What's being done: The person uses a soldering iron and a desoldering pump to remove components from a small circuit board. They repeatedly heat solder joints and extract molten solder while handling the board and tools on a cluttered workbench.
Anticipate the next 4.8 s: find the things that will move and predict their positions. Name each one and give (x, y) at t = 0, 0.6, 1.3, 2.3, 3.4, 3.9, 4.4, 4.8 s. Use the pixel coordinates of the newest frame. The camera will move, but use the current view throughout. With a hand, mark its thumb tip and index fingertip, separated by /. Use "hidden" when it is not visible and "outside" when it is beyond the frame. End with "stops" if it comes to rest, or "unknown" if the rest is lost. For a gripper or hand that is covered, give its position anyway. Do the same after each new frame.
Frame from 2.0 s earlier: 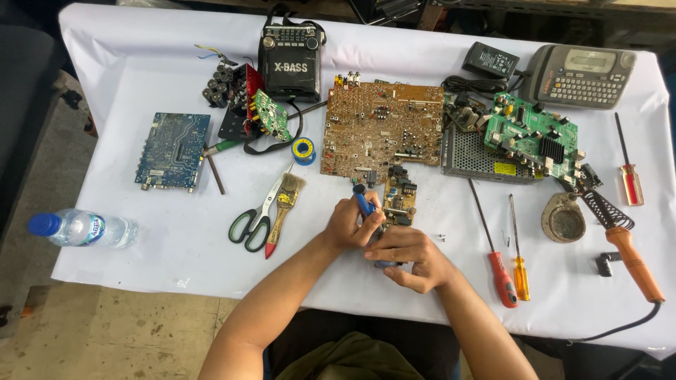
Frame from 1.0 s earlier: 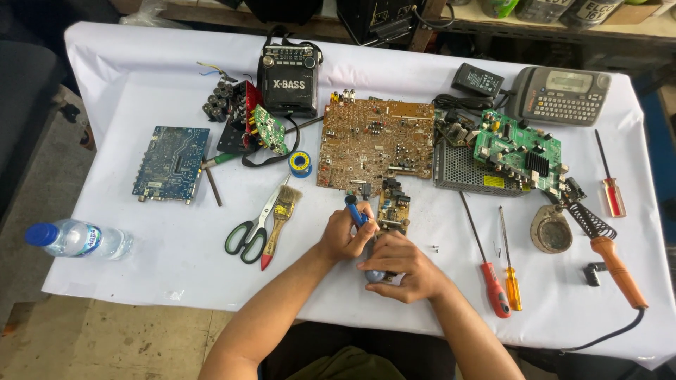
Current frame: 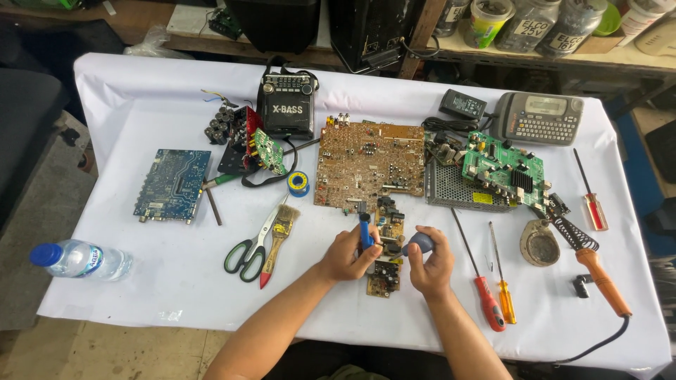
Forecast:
blue pen-shaped desoldering pump: (365, 233) (358, 221) (345, 214) (349, 213) (356, 216) (350, 217) (353, 221) (357, 222)
tool with rounded grey-blue handle: (420, 244) (423, 236) (400, 198) (392, 207) (428, 198) (412, 207) stops
left hand: (379, 248)/(379, 243) (372, 220)/(366, 213) (364, 214)/(357, 205) (368, 211)/(361, 202) (374, 216)/(368, 204) (369, 217)/(364, 206) (374, 223)/(370, 209) (376, 225)/(373, 211)
right hand: (416, 243)/(420, 229) (417, 237)/(428, 223) (390, 203)/(397, 185) (382, 214)/(385, 196) (418, 202)/(432, 186) (404, 213)/(412, 197) (402, 219)/(408, 204) (402, 219)/(406, 204)

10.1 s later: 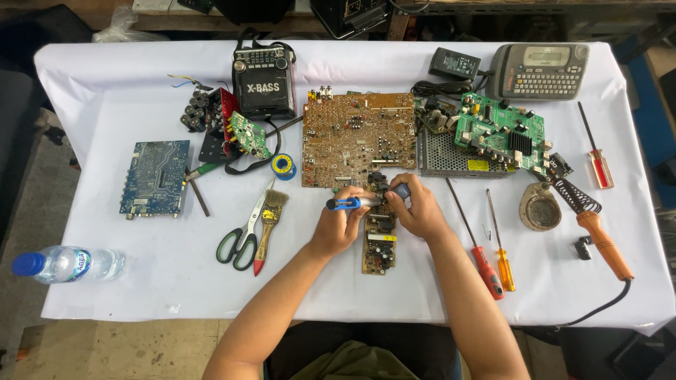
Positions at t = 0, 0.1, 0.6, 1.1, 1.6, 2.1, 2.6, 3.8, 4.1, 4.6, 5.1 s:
left hand: (370, 207)/(364, 190) (364, 206)/(359, 191) (372, 210)/(367, 191) (373, 211)/(367, 193) (370, 212)/(365, 197) (375, 214)/(372, 198) (374, 208)/(368, 189) (373, 210)/(367, 192) (373, 211)/(367, 193) (374, 209)/(368, 191) (376, 212)/(373, 200)

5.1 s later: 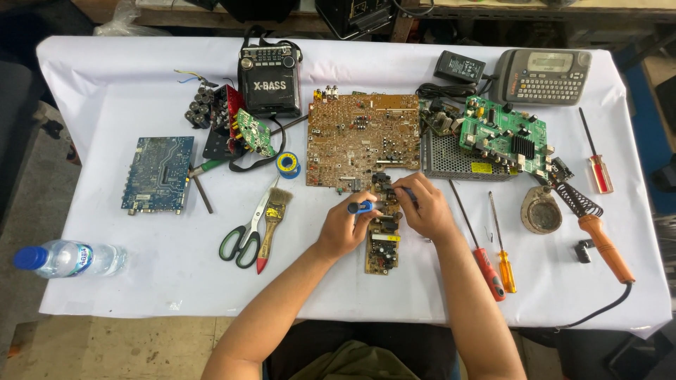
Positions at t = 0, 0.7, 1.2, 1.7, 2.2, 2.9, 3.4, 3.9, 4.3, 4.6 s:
blue pen-shaped desoldering pump: (362, 207) (358, 201) (362, 208) (359, 207) (361, 209) (348, 209) (360, 201) (347, 189) (345, 185) (352, 184)
tool with rounded grey-blue handle: (410, 195) (411, 193) (411, 195) (410, 193) (408, 196) (405, 196) (403, 208) (424, 198) (399, 206) (399, 220)
left hand: (379, 211)/(377, 199) (376, 209)/(372, 197) (379, 214)/(377, 203) (379, 213)/(375, 202) (379, 215)/(374, 202) (371, 215)/(366, 202) (374, 216)/(372, 199) (360, 208)/(359, 192) (358, 202)/(355, 186) (363, 206)/(361, 189)
right hand: (397, 187)/(394, 186) (401, 185)/(397, 185) (400, 188)/(395, 187) (408, 184)/(396, 178) (386, 199)/(398, 185) (386, 198)/(399, 189) (384, 205)/(394, 202) (416, 196)/(414, 189) (372, 222)/(387, 195) (376, 232)/(382, 219)

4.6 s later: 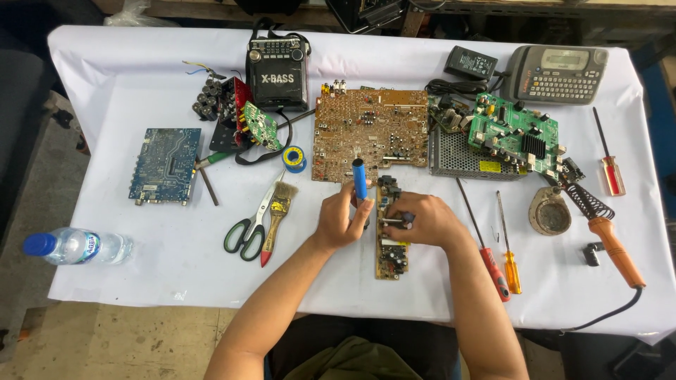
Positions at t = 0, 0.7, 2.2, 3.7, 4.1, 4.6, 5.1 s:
blue pen-shaped desoldering pump: (360, 180) (358, 182) (351, 193) (371, 192) (349, 199) (363, 178) (370, 162)
tool with rounded grey-blue handle: (407, 218) (409, 211) hidden (433, 186) (424, 191) (413, 194) (399, 202)
small narrow brown circuit board: (392, 228) (391, 240) (386, 242) (384, 218) stops
left hand: (372, 203)/(369, 186) (371, 203)/(369, 186) (365, 210)/(365, 190) (385, 204)/(378, 194) (374, 203)/(368, 193) (382, 200)/(373, 200) (384, 187)/(376, 192)
right hand: (383, 230)/(390, 217) (378, 235)/(403, 204) (382, 250)/(383, 228) (425, 188)/(434, 160) (407, 193)/(430, 168) (394, 202)/(410, 180) (384, 207)/(393, 190)

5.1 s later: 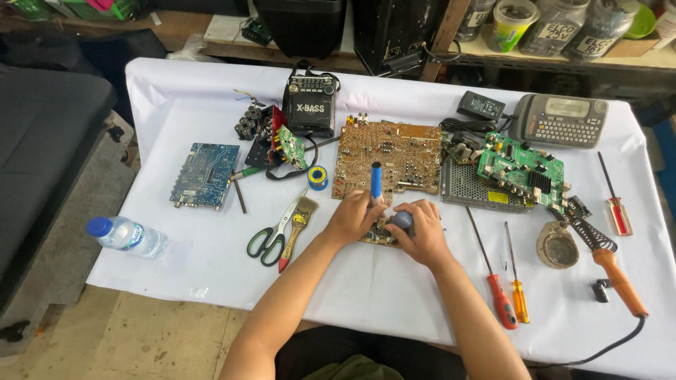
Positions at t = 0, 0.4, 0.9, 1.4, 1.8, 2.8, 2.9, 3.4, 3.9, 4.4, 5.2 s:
blue pen-shaped desoldering pump: (376, 182) (373, 185) (375, 189) (376, 186) (382, 189) (373, 181) (370, 183) (385, 193) (376, 189) (386, 191) (384, 198)
left hand: (387, 204)/(380, 209) (384, 205)/(378, 204) (389, 205)/(381, 206) (386, 204)/(382, 204) (389, 211)/(384, 206) (384, 207)/(381, 203) (384, 209)/(382, 205) (391, 216)/(387, 213) (391, 213)/(383, 214) (392, 218)/(382, 216) (394, 220)/(386, 217)
right hand: (387, 224)/(396, 209) (385, 225)/(391, 210) (386, 226)/(394, 211) (387, 224)/(395, 209) (387, 225)/(395, 210) (382, 231)/(389, 217) (384, 230)/(391, 217) (388, 229)/(396, 219) (385, 232)/(392, 223) (392, 228)/(402, 219) (397, 225)/(406, 215)

